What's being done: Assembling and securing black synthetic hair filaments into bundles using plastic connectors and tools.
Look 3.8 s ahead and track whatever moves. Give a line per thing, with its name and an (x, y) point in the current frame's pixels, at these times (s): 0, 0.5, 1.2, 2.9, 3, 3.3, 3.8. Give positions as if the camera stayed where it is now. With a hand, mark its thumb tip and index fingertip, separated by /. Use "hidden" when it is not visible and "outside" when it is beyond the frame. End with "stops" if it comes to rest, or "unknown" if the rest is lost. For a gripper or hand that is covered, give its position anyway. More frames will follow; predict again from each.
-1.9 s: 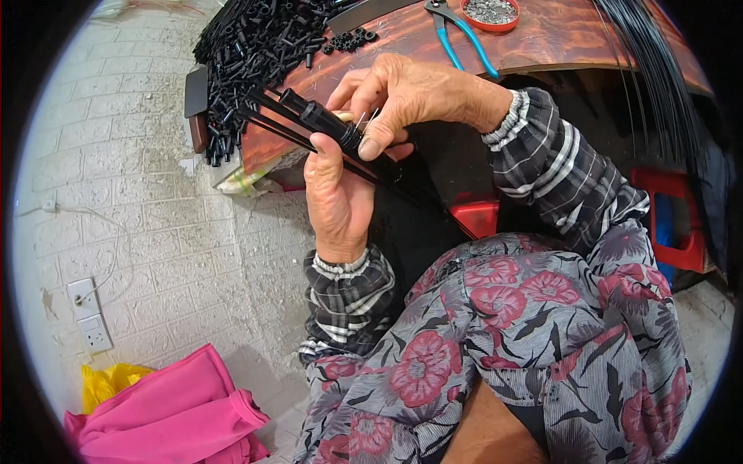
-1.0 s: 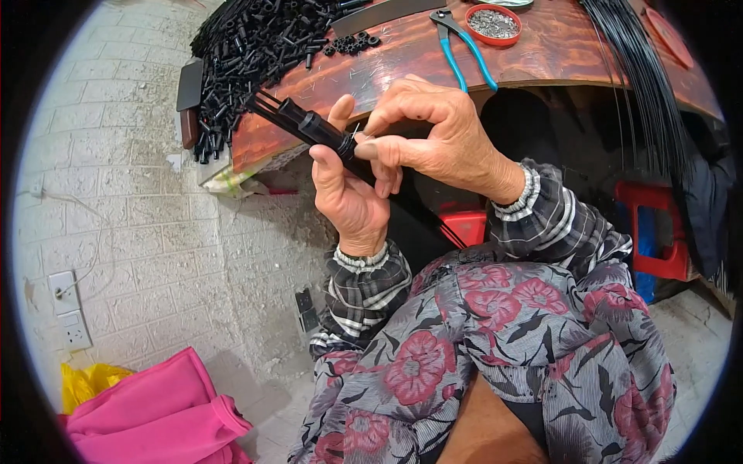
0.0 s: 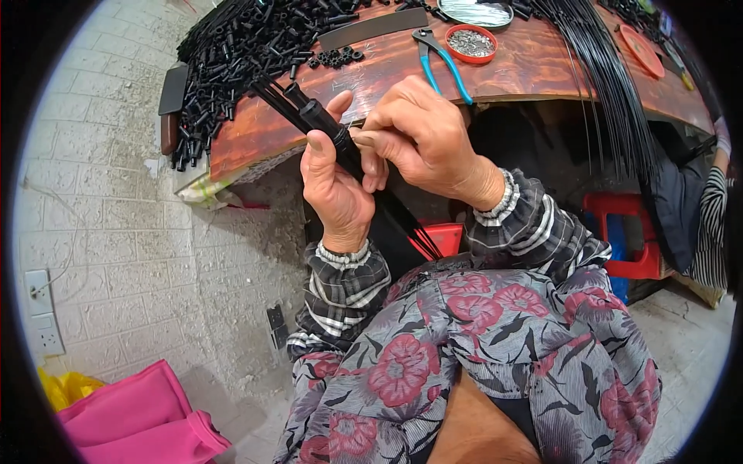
bundle of black ribs with plastic connector: (351, 159) (330, 172) (330, 171) (391, 144) (375, 145) (393, 160) (375, 149)
blue-handled pliers: (435, 57) (427, 52) (421, 77) (478, 143) (469, 143) (486, 129) (457, 127)
left hand: (308, 144)/(357, 109) (294, 167)/(338, 126) (271, 163)/(354, 127) (409, 149)/(407, 124) (401, 151)/(402, 128) (393, 158)/(400, 128) (417, 167)/(417, 138)
right hand: (375, 146)/(385, 135) (426, 96)/(447, 80) (462, 119)/(450, 84) (494, 188)/(488, 170) (490, 196)/(483, 179) (510, 199)/(506, 182) (490, 156)/(474, 116)

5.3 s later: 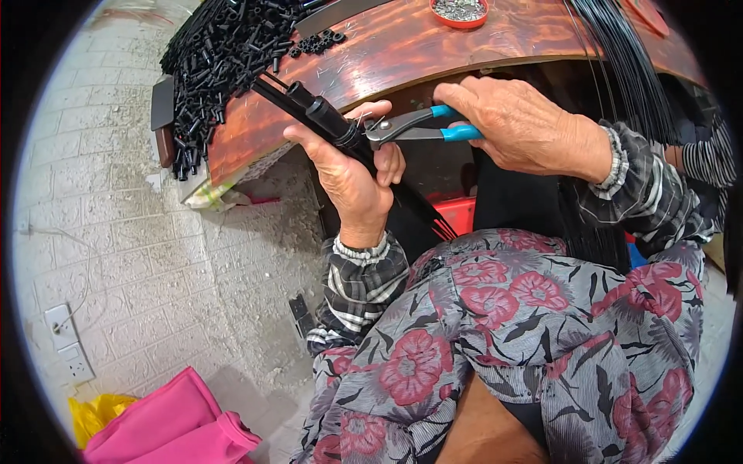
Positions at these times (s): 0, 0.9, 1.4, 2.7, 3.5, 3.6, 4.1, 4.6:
blue-handled pliers: (427, 124) (433, 106) (419, 105) (384, 72) (396, 107) (396, 106) (413, 99) (425, 105)
left hand: (286, 148)/(397, 117) (293, 145)/(405, 111) (293, 133)/(398, 102) (305, 141)/(353, 98) unknown
right hand: (482, 141)/(453, 103) (490, 115)/(492, 97) (481, 102)/(480, 94) (393, 133)/(393, 129) (467, 114)/(422, 76) (466, 113)/(423, 77) (464, 90)/(458, 70) (505, 139)/(475, 115)

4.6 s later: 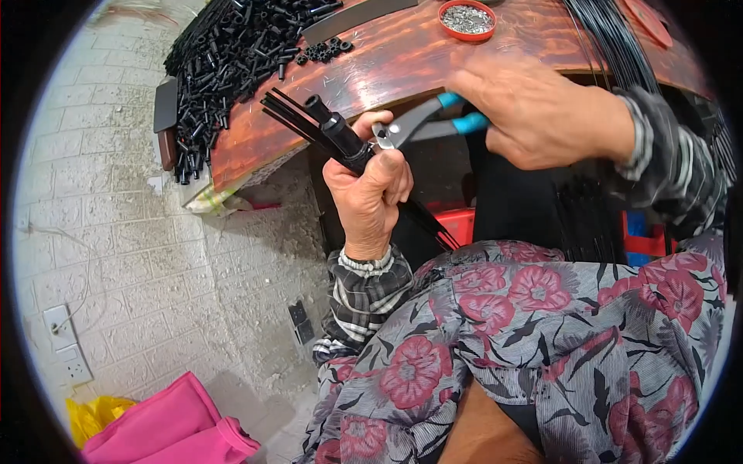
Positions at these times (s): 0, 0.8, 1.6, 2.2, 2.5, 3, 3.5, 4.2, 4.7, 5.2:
bundle of black ribs with plastic connector: (361, 161) (366, 166) (398, 163) (377, 159) (375, 155) (372, 150) (364, 151) (375, 142) (373, 151) (384, 146)
blue-handled pliers: (435, 118) (456, 150) (488, 146) (435, 123) (432, 125) (430, 123) outside outside outside (462, 29)
left hand: (405, 164)/(399, 125) (408, 174)/(404, 126) (384, 175)/(428, 129) (310, 146)/(409, 114) unknown
right hand: (513, 155)/(485, 130) (501, 209)/(496, 175) (552, 205)/(543, 194) (481, 140)/(448, 90) (473, 142)/(449, 92) (451, 135)/(468, 128) (464, 13)/(465, 6) (456, 18)/(454, 13) (461, 17)/(462, 12) (431, 103)/(430, 90)

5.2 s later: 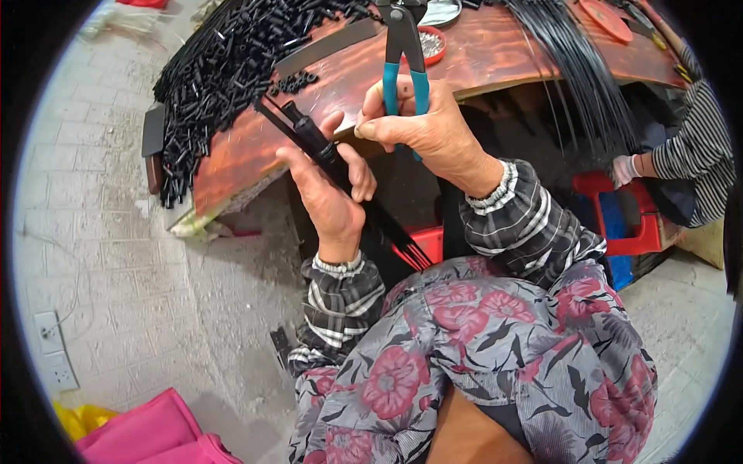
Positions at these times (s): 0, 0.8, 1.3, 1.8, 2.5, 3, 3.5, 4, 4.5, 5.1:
bundle of black ribs with plastic connector: (342, 177) (341, 189) (338, 186) (335, 184) (351, 199) (324, 187) (331, 181) (330, 179) (320, 183) (312, 175)
blue-handled pliers: (404, 64) (381, 91) (363, 84) (353, 83) (350, 185) (409, 128) (389, 128) (388, 136) (390, 130) (360, 136)
left hand: (285, 165)/(352, 127) (282, 178)/(361, 140) (283, 173)/(357, 136) (281, 170)/(350, 136) (285, 170)/(358, 154) (261, 176)/(348, 129) (268, 168)/(361, 134) (272, 167)/(361, 136) (262, 169)/(346, 132) (258, 162)/(330, 127)
right hand: (378, 136)/(378, 123) (364, 168)/(363, 165) (360, 162)/(353, 156) (355, 162)/(347, 151) (365, 154)/(348, 150) (433, 149)/(440, 134) (448, 126)/(419, 100) (429, 136)/(433, 120) (427, 142)/(438, 127) (396, 142)/(407, 130)

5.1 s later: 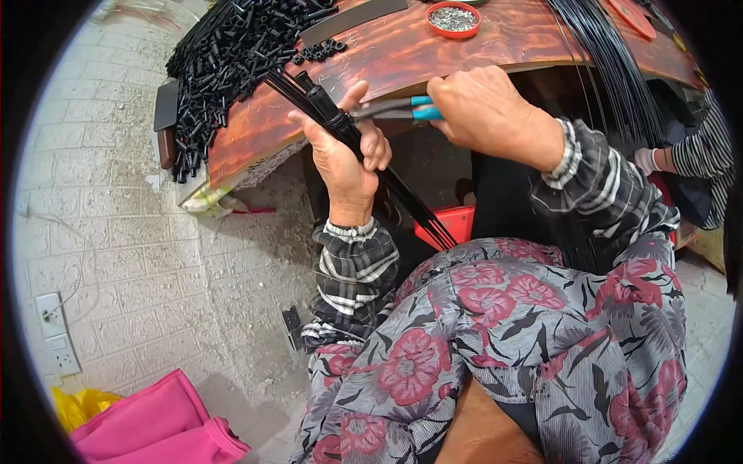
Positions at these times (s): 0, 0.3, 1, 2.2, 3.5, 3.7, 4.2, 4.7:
bundle of black ribs with plastic connector: (356, 146) (345, 145) (372, 153) (383, 150) (391, 150) (391, 150) (384, 144) (298, 169)
blue-handled pliers: (406, 109) (407, 48) (455, 43) stops
left hand: (295, 128)/(378, 95) (279, 136)/(359, 87) (296, 147)/(398, 87) (305, 145)/(394, 92) (317, 131)/(416, 75) (317, 132)/(416, 74) (313, 127)/(404, 75) (148, 249)/(189, 115)
right hand: (449, 118)/(463, 107) (428, 76)/(448, 58) (410, 132)/(407, 130) (415, 129)/(409, 134) (421, 138)/(416, 141) (419, 130)/(420, 136) (412, 125)/(411, 131) (439, 250)/(445, 242)

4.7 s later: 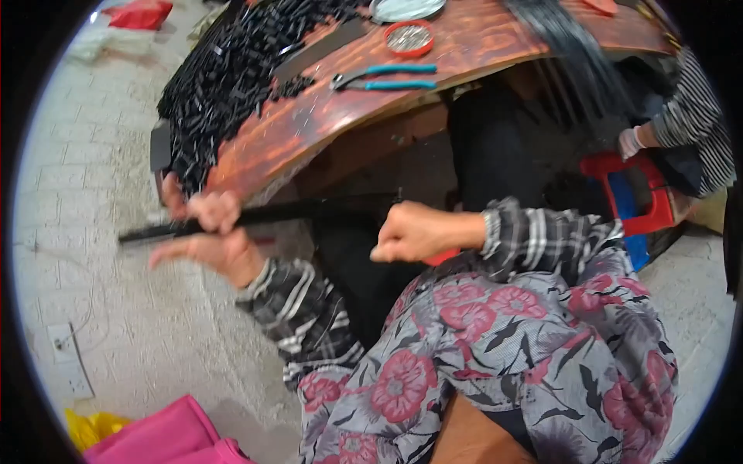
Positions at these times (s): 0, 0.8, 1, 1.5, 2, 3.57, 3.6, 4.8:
bundle of black ribs with plastic connector: (261, 216) (384, 79) (371, 164) (361, 161) (379, 167) (346, 139) (346, 138) (333, 147)
left hand: (157, 281)/(177, 180) (346, 195)/(373, 187) (311, 140)/(319, 114) (312, 127)/(319, 109) (325, 126)/(357, 131) (274, 93)/(286, 99) (273, 93)/(285, 99) (250, 121)/(277, 105)
right hand: (391, 270)/(398, 263) (403, 186)/(408, 174) (403, 229)/(401, 207) (352, 140)/(361, 143) (313, 127)/(329, 130) (301, 113)/(323, 106) (301, 113)/(323, 106) (281, 124)/(268, 108)

